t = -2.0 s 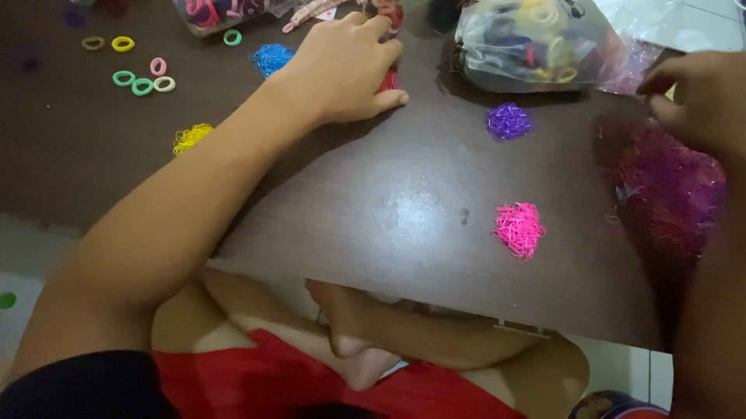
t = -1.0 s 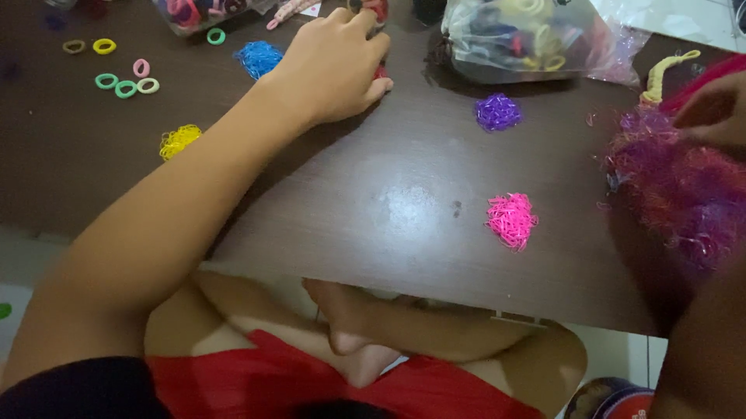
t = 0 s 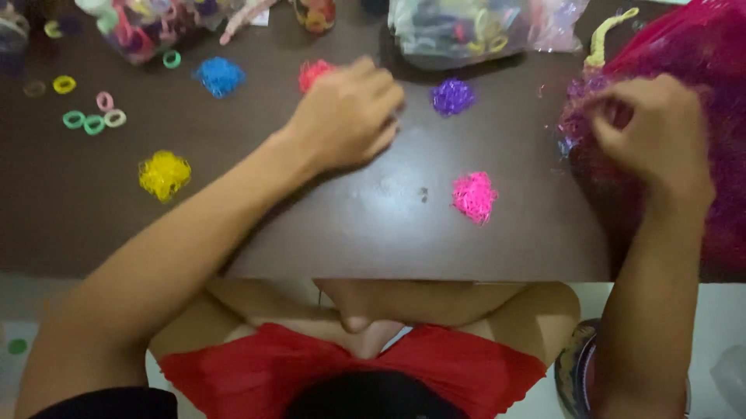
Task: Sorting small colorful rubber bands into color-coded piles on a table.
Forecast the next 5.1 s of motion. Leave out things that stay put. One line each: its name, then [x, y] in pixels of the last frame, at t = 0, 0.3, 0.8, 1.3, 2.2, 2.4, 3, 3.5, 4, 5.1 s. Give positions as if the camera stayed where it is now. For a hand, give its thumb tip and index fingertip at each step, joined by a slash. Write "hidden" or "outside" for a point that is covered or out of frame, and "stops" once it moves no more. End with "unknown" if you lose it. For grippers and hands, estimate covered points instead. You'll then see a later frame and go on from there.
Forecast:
left hand: [394, 119]/[390, 103] [393, 131]/[388, 125] [389, 133]/[386, 126] [391, 137]/[386, 130] stops
right hand: [599, 111]/[589, 101] [575, 112]/[575, 106] [570, 121]/[577, 122] [536, 125]/[531, 117] [471, 117]/[470, 106] [504, 96]/[503, 98] [576, 114]/[575, 105] [536, 108]/[550, 105] [504, 170]/[503, 166] [562, 118]/[566, 105]

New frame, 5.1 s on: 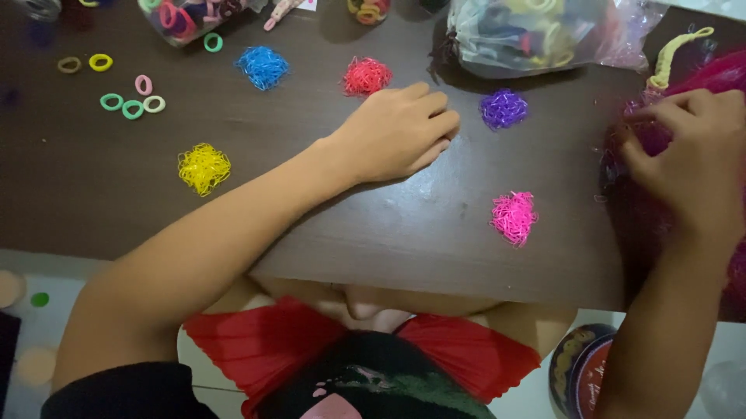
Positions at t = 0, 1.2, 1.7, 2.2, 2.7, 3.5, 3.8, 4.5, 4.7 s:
small yellow rubber band: hidden hidden hidden hidden [488, 156] [179, 120] [184, 135] hidden hidden
left hand: [445, 138]/[444, 127] [445, 135]/[443, 125] [445, 134]/[442, 126] [445, 136]/[443, 128] [481, 163]/[480, 135] [173, 123]/[173, 127] [176, 141]/[173, 141] [254, 149]/[235, 134] [410, 164]/[407, 144]
right hand: [627, 131]/[637, 117] [638, 120]/[645, 117] [613, 118]/[619, 113] [571, 158]/[571, 139] [493, 153]/[496, 155] [578, 114]/[583, 107] [687, 90]/[685, 80] [598, 113]/[619, 102] [579, 112]/[578, 110]

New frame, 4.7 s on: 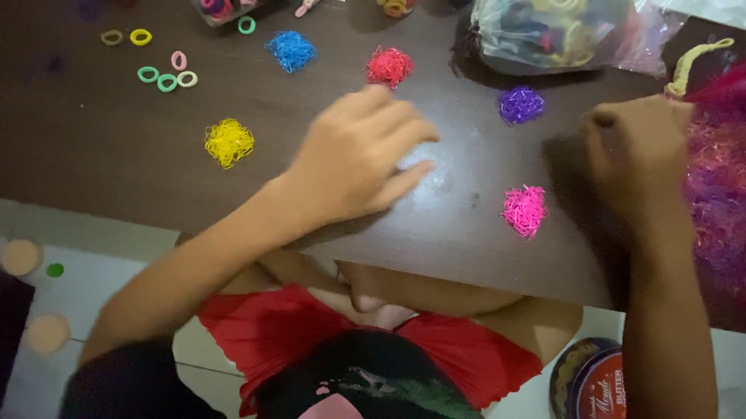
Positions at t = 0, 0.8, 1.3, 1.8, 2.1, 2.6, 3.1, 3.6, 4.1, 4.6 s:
small blue rubber band: hidden hidden hidden hidden hidden [504, 158] [488, 171] hidden hidden hidden
left hand: [430, 157]/[428, 136] [346, 48]/[345, 35] [277, 22]/[271, 15] [342, 38]/[338, 11] [421, 100]/[427, 90] [479, 168]/[492, 142] [480, 165]/[477, 163] [376, 39]/[371, 42] [435, 138]/[435, 129] [434, 145]/[434, 138]
right hand: [594, 123]/[592, 120] [569, 124]/[574, 122] [667, 118]/[665, 101] [612, 152]/[623, 139] [595, 132]/[604, 126] [509, 148]/[518, 153] [495, 163]/[503, 162] [632, 101]/[639, 93] [654, 119]/[652, 103] [641, 123]/[644, 115]

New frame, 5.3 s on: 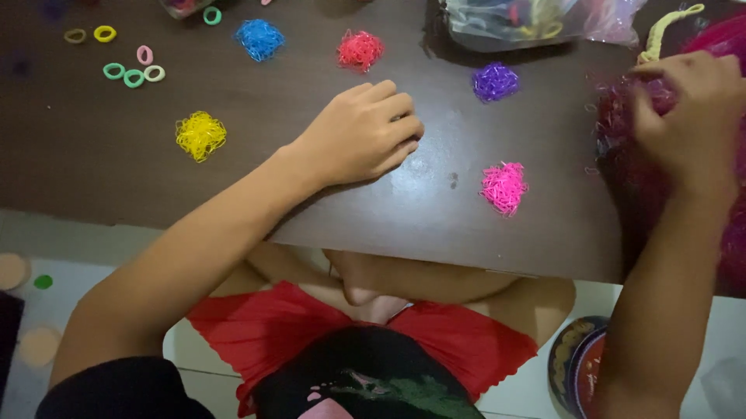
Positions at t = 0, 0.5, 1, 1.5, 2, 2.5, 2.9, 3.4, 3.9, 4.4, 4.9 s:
right hand: [641, 89]/[640, 73] [627, 112]/[634, 104] [638, 121]/[644, 107] [652, 116]/[644, 94] [620, 162]/[628, 136] [619, 148]/[616, 137] [610, 134]/[608, 120] [590, 126]/[592, 118] [600, 147]/[604, 137] [615, 123]/[620, 118] [571, 115]/[553, 108]

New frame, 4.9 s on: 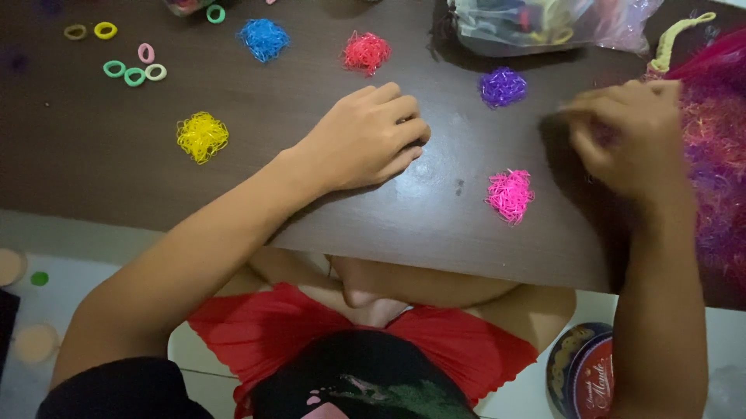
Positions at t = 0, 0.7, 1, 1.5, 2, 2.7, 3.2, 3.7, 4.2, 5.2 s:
small yellow rubber band: hidden hidden hidden hidden hidden hidden hidden [472, 173] [211, 103] hidden
left hand: [417, 146]/[416, 138] [416, 146]/[417, 135] [418, 145]/[418, 138] [419, 146]/[418, 139] [419, 146]/[420, 138] [416, 146]/[418, 138] [426, 153]/[433, 140] [461, 164]/[458, 165] [200, 105]/[196, 106] [211, 123]/[196, 104]
right hand: [578, 118]/[560, 110] [639, 143]/[629, 121] [597, 198]/[596, 170] [618, 188]/[613, 178] [606, 134]/[601, 116] [613, 146]/[612, 126] [572, 128]/[577, 114] [479, 167]/[483, 168] [623, 99]/[633, 81] [553, 214]/[549, 203]

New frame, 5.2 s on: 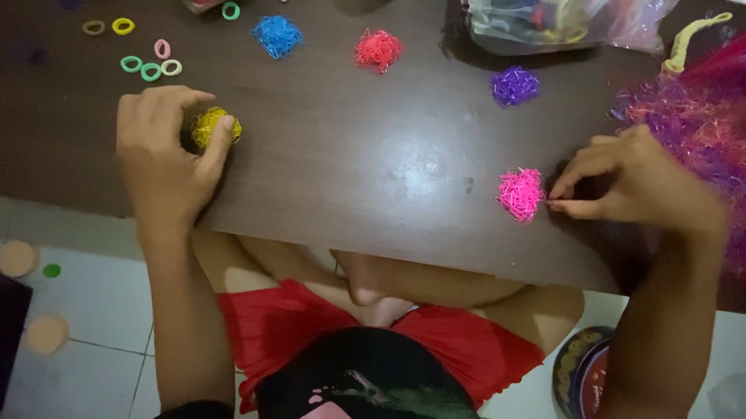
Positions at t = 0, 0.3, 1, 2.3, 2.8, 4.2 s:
small blue rubber band: [617, 115] [617, 115] [617, 115] [618, 115] [593, 110] hidden
left hand: [221, 121]/[207, 101] [225, 119]/[206, 99] [252, 133]/[218, 88] [307, 127]/[287, 64] [525, 135]/[545, 92] [263, 0]/outside
right hand: [562, 211]/[558, 200] [549, 209]/[547, 198] [673, 119]/[663, 98] [643, 123]/[645, 114] [595, 135]/[602, 116] [620, 63]/[624, 52]

